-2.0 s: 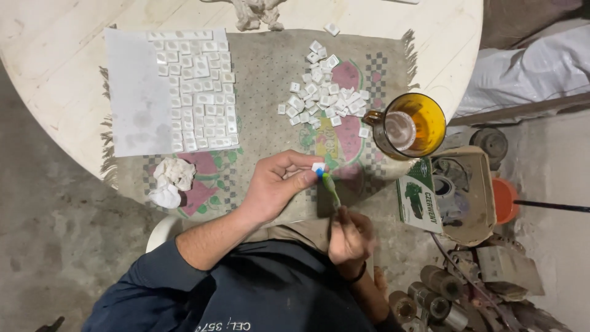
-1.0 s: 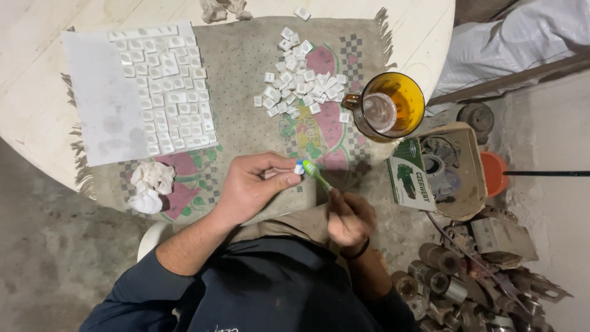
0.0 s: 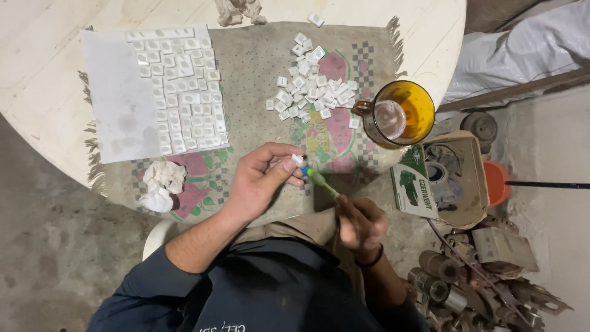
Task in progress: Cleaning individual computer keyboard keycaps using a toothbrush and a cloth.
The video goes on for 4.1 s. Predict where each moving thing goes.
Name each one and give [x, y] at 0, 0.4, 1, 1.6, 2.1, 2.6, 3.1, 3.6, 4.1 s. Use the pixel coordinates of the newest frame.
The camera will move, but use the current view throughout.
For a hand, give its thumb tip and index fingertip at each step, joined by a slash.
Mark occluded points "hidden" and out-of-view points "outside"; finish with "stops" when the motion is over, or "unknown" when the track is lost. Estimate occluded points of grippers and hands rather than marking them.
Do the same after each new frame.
green toothbrush: [332, 191] [330, 190] [331, 190] [338, 195] [329, 196] [328, 191] [330, 187] [336, 187] [319, 194]
white keycap: [298, 160] [298, 160] [300, 169] [305, 166] [295, 165] [301, 179] [296, 180] [296, 177] hidden
left hand: [291, 163]/[301, 153] [294, 165]/[299, 154] [298, 166]/[314, 159] [305, 176]/[315, 161] [296, 173]/[309, 161] [302, 186]/[313, 175] [296, 188]/[304, 177] [295, 186]/[304, 174] [294, 191]/[302, 174]
right hand: [341, 204]/[341, 194] [333, 198]/[335, 190] [334, 202]/[335, 194] [340, 212]/[344, 199] [335, 212]/[338, 201] [330, 205]/[333, 194] [338, 200]/[335, 194] [342, 198]/[342, 192] [323, 203]/[326, 198]

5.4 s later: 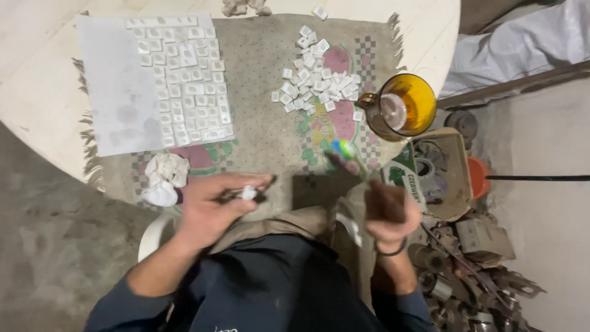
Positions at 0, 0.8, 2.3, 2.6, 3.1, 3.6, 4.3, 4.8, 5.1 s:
green toothbrush: [365, 172] [424, 128] [432, 119] stops
crumpled white cloth: [165, 178] [194, 177] [223, 183] [231, 200] [221, 189] [226, 208] [238, 198] [240, 198] [239, 205]
left hand: [252, 198]/[256, 177] [179, 181]/[172, 160] [204, 190]/[203, 166] [210, 198]/[214, 183] [212, 196]/[211, 187] [217, 200]/[217, 184] [225, 198]/[224, 185] [229, 200]/[232, 184] [227, 204]/[229, 182]
right hand: [383, 180]/[387, 173] [446, 169]/[443, 155] [220, 175]/[222, 165] [228, 191]/[229, 181] [225, 203]/[224, 195] [230, 196]/[218, 186] [235, 197]/[233, 188] [241, 197]/[244, 181] [294, 207]/[291, 181]

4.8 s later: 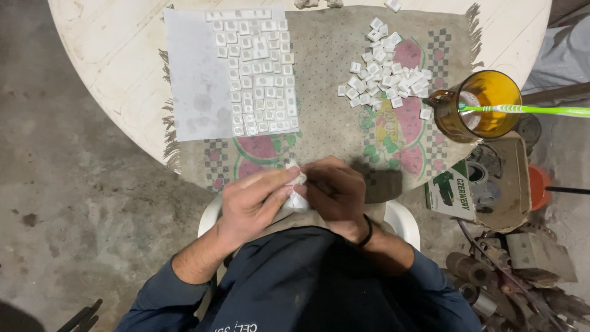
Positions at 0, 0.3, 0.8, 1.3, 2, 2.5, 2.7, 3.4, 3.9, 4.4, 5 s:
crumpled white cloth: [295, 189] [292, 197] [296, 199] [297, 200] [301, 190] [305, 194] [305, 192] [303, 184] [308, 185] [303, 187] [301, 187]
left hand: [290, 190]/[296, 174] [287, 193]/[292, 172] [292, 201]/[298, 181] [291, 201]/[300, 180] [296, 193]/[301, 181] [299, 194]/[304, 181] [300, 192]/[307, 177] [291, 189]/[295, 170] [304, 191]/[307, 171] [300, 187]/[304, 173] [300, 187]/[306, 176]
right hand: [300, 187]/[306, 172] [369, 202]/[371, 176] unknown

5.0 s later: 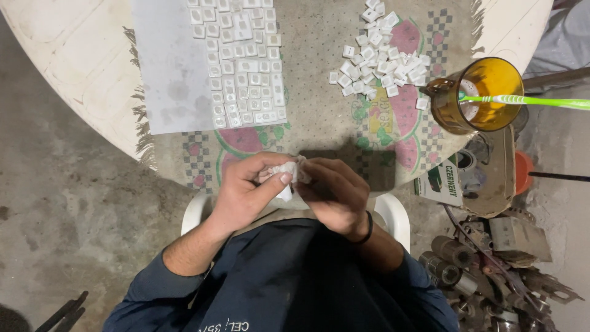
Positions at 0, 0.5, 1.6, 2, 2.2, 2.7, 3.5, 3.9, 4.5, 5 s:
white keycap: hidden hidden hidden hidden [263, 175] hidden hidden hidden [212, 34] [212, 34]
crumpled white cloth: [288, 175] [281, 175] [270, 179] [245, 193] [246, 192] [245, 220] [244, 215] [246, 213] [218, 199] [293, 169]
left hand: [287, 175]/[293, 163] [278, 179]/[281, 169] [265, 192]/[270, 171] [236, 204]/[241, 183] [232, 208]/[233, 186] [225, 223]/[234, 208] [229, 221]/[236, 204] [230, 220]/[240, 203] [197, 202]/[203, 191] [287, 166]/[294, 157]
right hand: [298, 181]/[306, 167] [295, 184]/[301, 163] [291, 177]/[291, 162] [254, 189]/[252, 174] [266, 183]/[265, 171] [205, 54]/[218, 45] [187, 41]/[194, 27] [190, 41]/[197, 26] [308, 122]/[316, 116] [340, 187]/[350, 151]

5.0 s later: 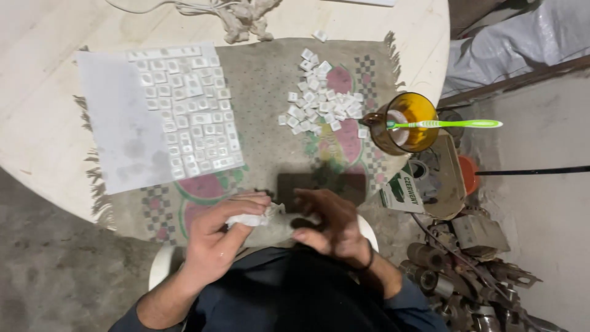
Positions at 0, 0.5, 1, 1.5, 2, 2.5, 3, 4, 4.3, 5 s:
green toothbrush: [444, 124] [444, 124] [444, 124] [444, 124] [444, 124] [444, 124] [442, 124] [461, 133] [407, 179] [346, 195]
crumpled white cloth: [255, 217] [283, 214] [151, 210] [126, 190] stops
white keycap: hidden hidden hidden hidden [304, 122] [295, 209] [287, 207] [288, 181] [320, 168] [336, 176]
left hand: [245, 219]/[251, 209] [287, 231]/[282, 189] [143, 213]/[140, 198] [111, 193]/[97, 177] [169, 215]/[161, 195] [292, 218]/[296, 204] [287, 216]/[287, 199] [289, 190]/[291, 172] [315, 173]/[322, 159] [336, 187]/[341, 174]
right hand: [298, 229]/[302, 196] [304, 212]/[296, 199] [338, 111]/[326, 91] [322, 93]/[318, 83] [304, 133]/[308, 116] [333, 209]/[328, 197] [461, 131]/[464, 116] [488, 149]/[484, 137] [432, 197]/[438, 187] [367, 203]/[373, 194]

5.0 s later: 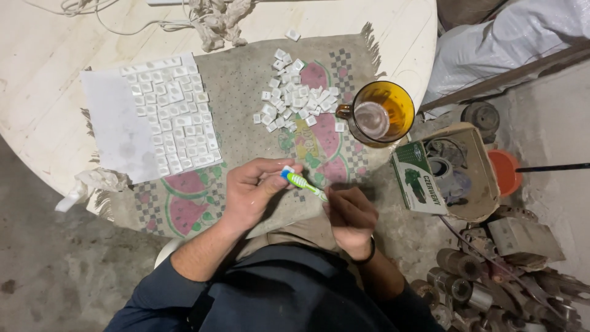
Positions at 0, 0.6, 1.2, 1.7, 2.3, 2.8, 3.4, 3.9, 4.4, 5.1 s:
green toothbrush: [321, 195] [320, 191] [318, 192] [313, 194] [308, 194] [311, 189] [313, 189] [321, 188] [426, 133] [343, 173]
white keycap: [287, 171] [283, 175] [279, 171] [272, 185] [262, 177] [267, 180] [268, 170] [274, 164] [193, 196] hidden
left hand: [287, 181]/[293, 168] [282, 180]/[288, 167] [275, 181]/[282, 167] [267, 194]/[273, 180] [265, 190]/[263, 172] [263, 187]/[263, 169] [265, 177]/[269, 160] [273, 173]/[275, 156] [196, 204]/[190, 193] [171, 206]/[170, 193]
right hand: [326, 198]/[327, 188] [327, 199]/[328, 188] [327, 198]/[328, 191] [328, 196]/[324, 190] [315, 194]/[314, 188] [311, 197]/[313, 188] [317, 192]/[321, 184] [327, 189]/[328, 183] [450, 146]/[451, 138] [356, 176]/[360, 171]

